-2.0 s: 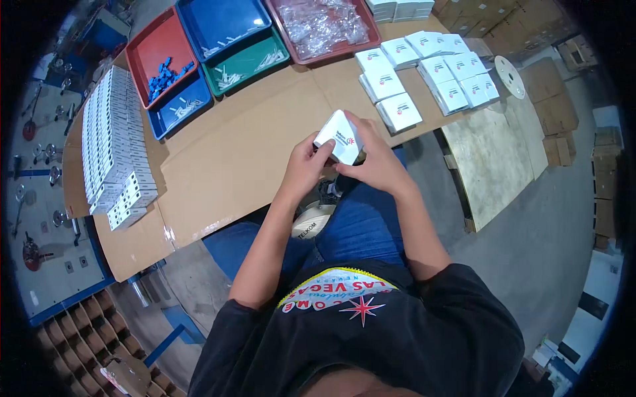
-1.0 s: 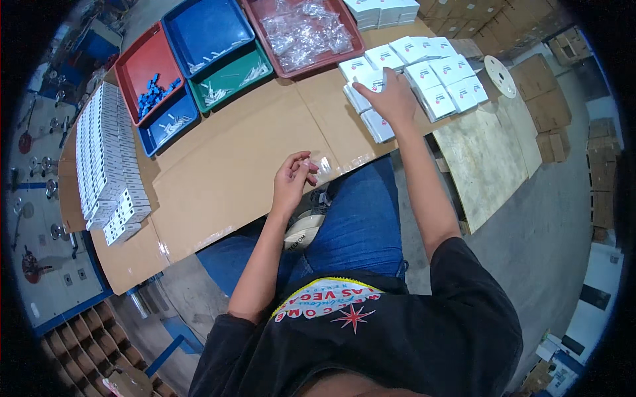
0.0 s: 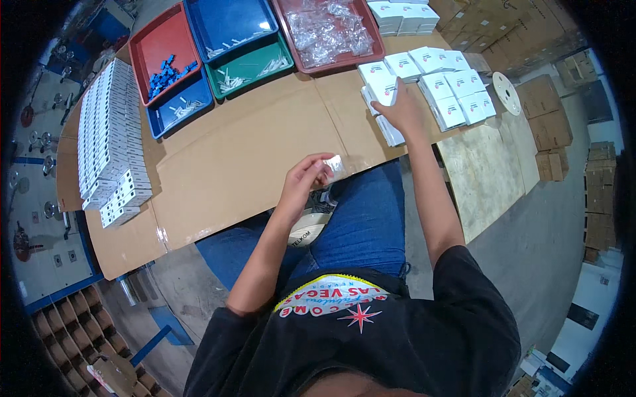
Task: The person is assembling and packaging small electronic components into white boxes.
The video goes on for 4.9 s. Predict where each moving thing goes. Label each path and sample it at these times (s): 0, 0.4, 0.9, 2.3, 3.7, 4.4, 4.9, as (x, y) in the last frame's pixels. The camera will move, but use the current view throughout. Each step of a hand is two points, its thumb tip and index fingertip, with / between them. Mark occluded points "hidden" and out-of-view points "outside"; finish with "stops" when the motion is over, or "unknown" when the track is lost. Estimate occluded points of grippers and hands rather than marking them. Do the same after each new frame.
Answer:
white plastic box base: (384, 93) (392, 96) (389, 92) (324, 140) (307, 169) (312, 188) (313, 188)
white box lid with logo: (385, 89) (394, 92) (391, 89) (330, 138) (315, 171) (318, 187) (316, 187)
left hand: (316, 160)/(327, 157) (166, 351)/(282, 363) unknown
right hand: (374, 105)/(401, 80) (380, 104)/(407, 79) (377, 103)/(406, 77) (337, 152)/(350, 105) (350, 151)/(340, 131) (315, 158)/(313, 164) (293, 144)/(307, 154)

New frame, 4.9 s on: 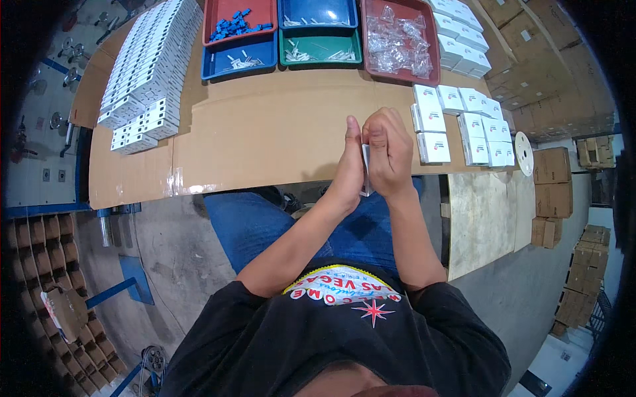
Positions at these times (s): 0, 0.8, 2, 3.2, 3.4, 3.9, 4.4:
white plastic box base: (365, 169) (361, 167) hidden (354, 151) (346, 147) (346, 152) (331, 147)
left hand: (344, 117)/(386, 131) (325, 122)/(382, 136) (320, 126)/(369, 131) (303, 124)/(363, 130) (301, 128)/(354, 145) (300, 129)/(342, 144) (298, 126)/(332, 138)
right hand: (368, 122)/(370, 137) (377, 127)/(366, 142) (341, 136)/(350, 141) (331, 148)/(341, 143) (324, 146)/(337, 140) (324, 142)/(335, 140) (309, 139)/(322, 139)

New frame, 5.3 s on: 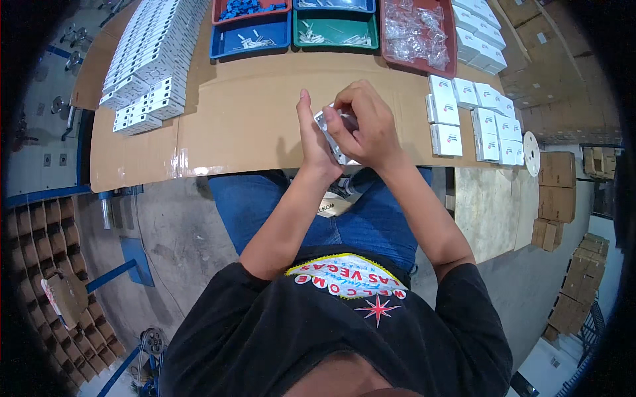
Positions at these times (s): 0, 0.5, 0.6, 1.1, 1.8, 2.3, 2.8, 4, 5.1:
white plastic box base: (334, 134) (321, 115) (316, 113) (302, 117) (302, 122) (303, 119) (298, 119) stops
white box lid with logo: (348, 127) (370, 130) (365, 131) (343, 129) (349, 123) stops
small clear plastic bag: hidden hidden hidden hidden hidden hidden hidden (430, 36) (350, 113)
left hand: (296, 94)/(350, 100) (274, 97)/(322, 87) (273, 98)/(306, 85) (316, 131)/(282, 98) (306, 145)/(290, 107) (290, 141)/(271, 113) (276, 128)/(269, 119) (272, 126)/(265, 116) (342, 112)/(343, 111)
right hand: (325, 112)/(340, 108) (373, 101)/(379, 105) (371, 106)/(375, 110) (355, 139)/(360, 116) (354, 142)/(358, 109) (354, 140)/(360, 107) (432, 50)/(436, 50) (425, 39)/(426, 36) (360, 113)/(355, 111)

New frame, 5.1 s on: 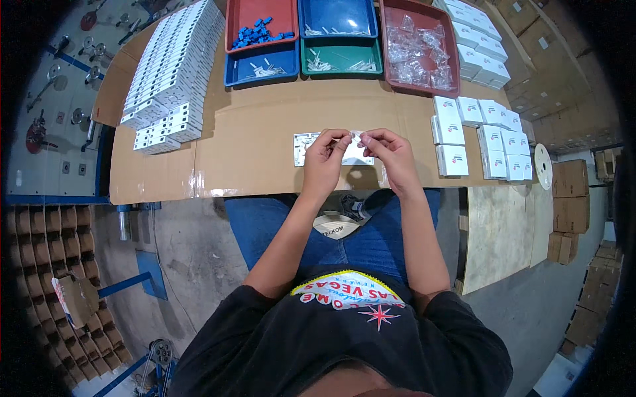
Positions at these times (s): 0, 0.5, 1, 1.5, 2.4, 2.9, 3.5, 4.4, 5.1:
small clear plastic bag: (356, 139) (354, 143) (345, 146) (338, 150) (334, 153) (337, 156) (332, 158) (307, 151) (308, 148)
left hand: (348, 139)/(350, 138) (351, 140)/(352, 136) (344, 144)/(342, 138) (339, 145)/(340, 137) (341, 151)/(338, 138) (350, 167)/(342, 137) (344, 166)/(338, 144) (318, 150)/(305, 140) (322, 151)/(308, 137)
right hand: (365, 139)/(361, 137) (364, 146)/(361, 142) (363, 144)/(357, 143) (357, 156)/(350, 151) (361, 161)/(351, 157) (356, 158)/(348, 148) (352, 155)/(341, 151) (362, 66)/(359, 64) (353, 80)/(352, 75)

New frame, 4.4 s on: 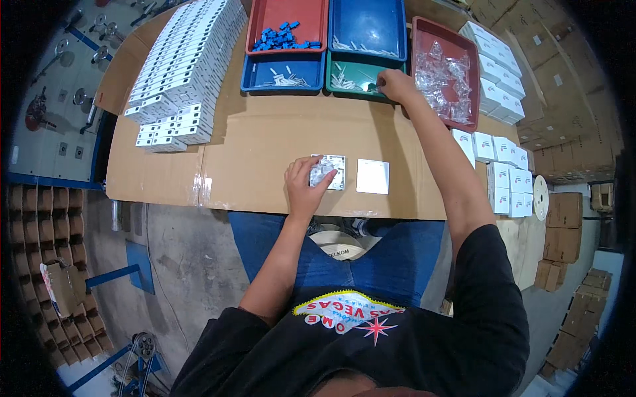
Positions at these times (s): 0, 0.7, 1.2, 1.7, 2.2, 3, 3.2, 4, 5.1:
small white plastic part: hidden (375, 105) (342, 165) hidden hidden hidden hidden hidden hidden
left hand: (334, 173)/(321, 160) (337, 173)/(325, 158) (339, 177)/(331, 160) (339, 179)/(334, 160) (341, 181)/(339, 162) (331, 176)/(322, 161) (334, 178)/(324, 161) (330, 187)/(321, 170) (331, 177)/(318, 164)
right hand: (384, 87)/(380, 84) (377, 104)/(376, 98) (345, 170)/(346, 164) (341, 171)/(342, 167) (333, 172)/(330, 170) (381, 59)/(380, 56) (375, 50)/(371, 47) (356, 53)/(354, 51) (353, 129)/(352, 127)

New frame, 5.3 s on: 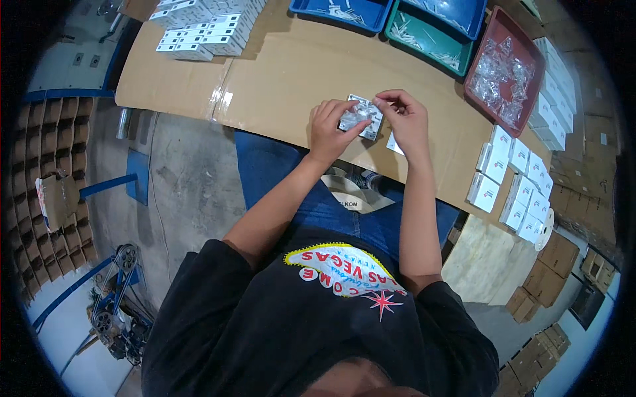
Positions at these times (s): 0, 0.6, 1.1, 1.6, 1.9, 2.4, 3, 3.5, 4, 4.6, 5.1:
thin translucent sleeve: (371, 102) (368, 116) hidden hidden hidden hidden hidden hidden hidden hidden hidden
small white plastic part: hidden hidden hidden hidden hidden hidden (380, 24) (378, 103) (363, 111) hidden hidden
left hand: (366, 123)/(357, 105) (367, 126)/(363, 106) (369, 123)/(361, 103) (369, 122)/(358, 104) (369, 123)/(359, 106) (369, 126)/(361, 108) (365, 116)/(355, 95) (366, 115)/(356, 92) (364, 121)/(360, 97) (365, 124)/(363, 101) (367, 123)/(359, 104)
right hand: (376, 102)/(377, 98) (371, 116)/(373, 113) (379, 107)/(378, 108) (377, 20)/(377, 15) (361, 8)/(359, 3) (350, 5)/(350, 3) (379, 23)/(384, 18) (384, 104)/(387, 99) (367, 114)/(370, 109) (366, 117)/(368, 114) (404, 80)/(404, 76)

